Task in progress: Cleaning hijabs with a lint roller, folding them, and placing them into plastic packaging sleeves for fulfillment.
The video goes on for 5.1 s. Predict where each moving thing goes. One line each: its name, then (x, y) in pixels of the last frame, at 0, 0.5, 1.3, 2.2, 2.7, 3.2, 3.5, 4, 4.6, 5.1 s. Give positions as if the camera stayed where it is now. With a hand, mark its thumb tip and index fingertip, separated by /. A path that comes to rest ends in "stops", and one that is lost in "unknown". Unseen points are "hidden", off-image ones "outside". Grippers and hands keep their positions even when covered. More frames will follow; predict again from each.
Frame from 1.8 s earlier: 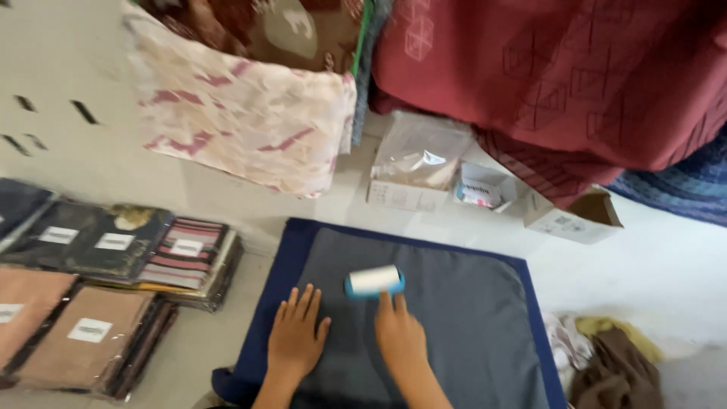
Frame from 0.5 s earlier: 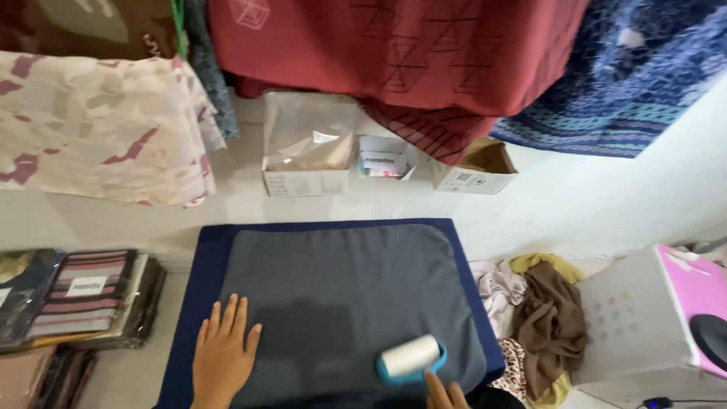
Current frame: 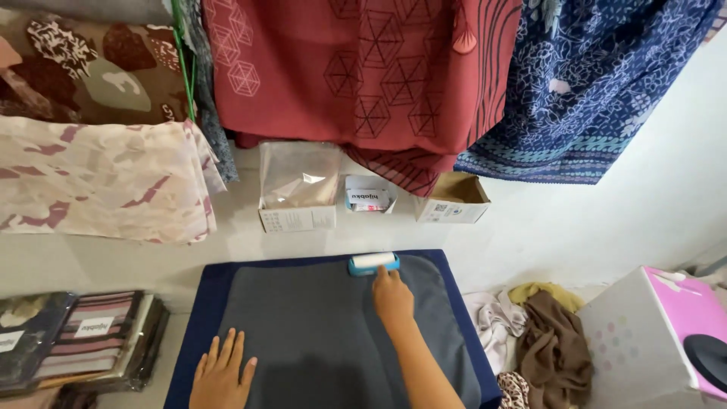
blue lint roller: (375, 267) (454, 385) (478, 395) (450, 272) (484, 184) (488, 211) stops
dark gray hijab: (338, 341) (338, 341) (338, 341) (338, 341) (338, 341) (338, 341) (338, 341) (349, 371) stops
right hand: (378, 283)/(383, 273) outside/(472, 395) outside (482, 290)/(470, 266) (505, 195)/(501, 181) (551, 231)/(541, 221) (535, 361)/(525, 368) outside outside outside

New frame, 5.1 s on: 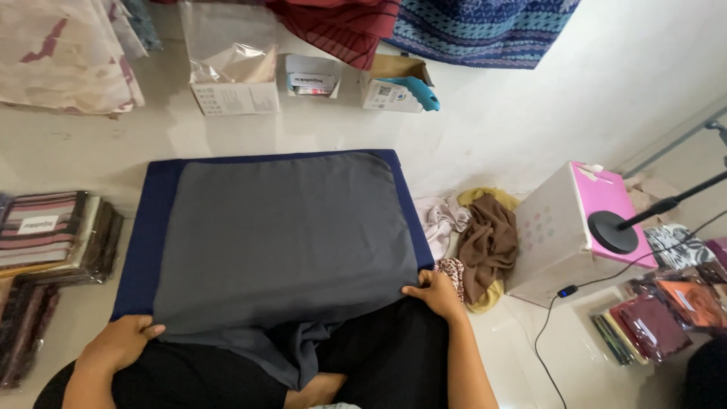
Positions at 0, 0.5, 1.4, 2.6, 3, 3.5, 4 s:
dark gray hijab: (286, 250) (284, 251) (268, 258) (282, 219) (285, 233) (289, 238) (293, 235)
left hand: (158, 326)/(145, 349) (172, 332)/(158, 333) (85, 221)/(99, 221) (173, 176)/(165, 170) (130, 171)/(118, 170) (183, 288)/(166, 314) (189, 294)/(183, 308)
right hand: (406, 292)/(424, 293) (401, 292)/(414, 293) (430, 199)/(428, 205) (375, 158)/(382, 159) (419, 175)/(419, 171) (419, 259)/(413, 269) (405, 268)/(413, 274)

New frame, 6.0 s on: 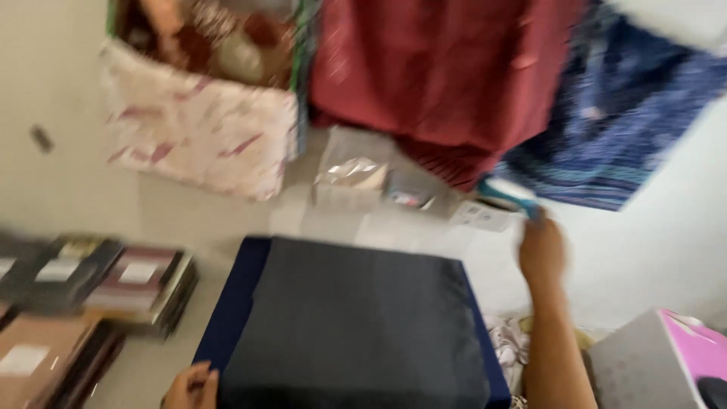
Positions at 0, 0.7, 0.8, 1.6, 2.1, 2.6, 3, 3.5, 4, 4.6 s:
blue lint roller: (511, 198) (257, 297) (244, 288) (344, 314) (299, 246) (394, 381) (352, 249) (398, 375) (399, 263) (430, 366)
dark gray hijab: (358, 329) (354, 327) (353, 325) (361, 312) stops
left hand: (214, 377)/(204, 371) (202, 360)/(198, 351) (200, 360)/(196, 352) (290, 295)/(280, 275) (284, 307)/(271, 285) (287, 310)/(273, 287) stops
right hand: (531, 225)/(536, 213) (279, 314)/(277, 294) (265, 305)/(265, 285) (366, 340)/(365, 317) (312, 264)/(313, 249) (419, 408)/(420, 389) (353, 268)/(361, 257) outside/(418, 390) (402, 286)/(410, 271) outside/(453, 385)

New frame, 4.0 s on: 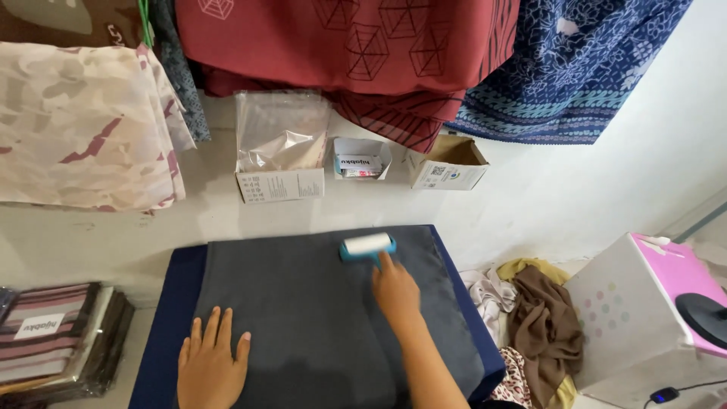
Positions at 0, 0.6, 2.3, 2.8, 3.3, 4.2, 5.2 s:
blue lint roller: (369, 249) (423, 354) (526, 227) (470, 158) (477, 170) stops
dark gray hijab: (335, 324) (335, 324) (335, 324) (335, 324) (335, 324) (332, 389) outside
right hand: (377, 273)/(383, 254) (450, 407)/(451, 368) (559, 274)/(561, 244) (480, 158)/(487, 150) (530, 325)/(517, 333) (469, 397)/(480, 406) (503, 403)/(499, 400)

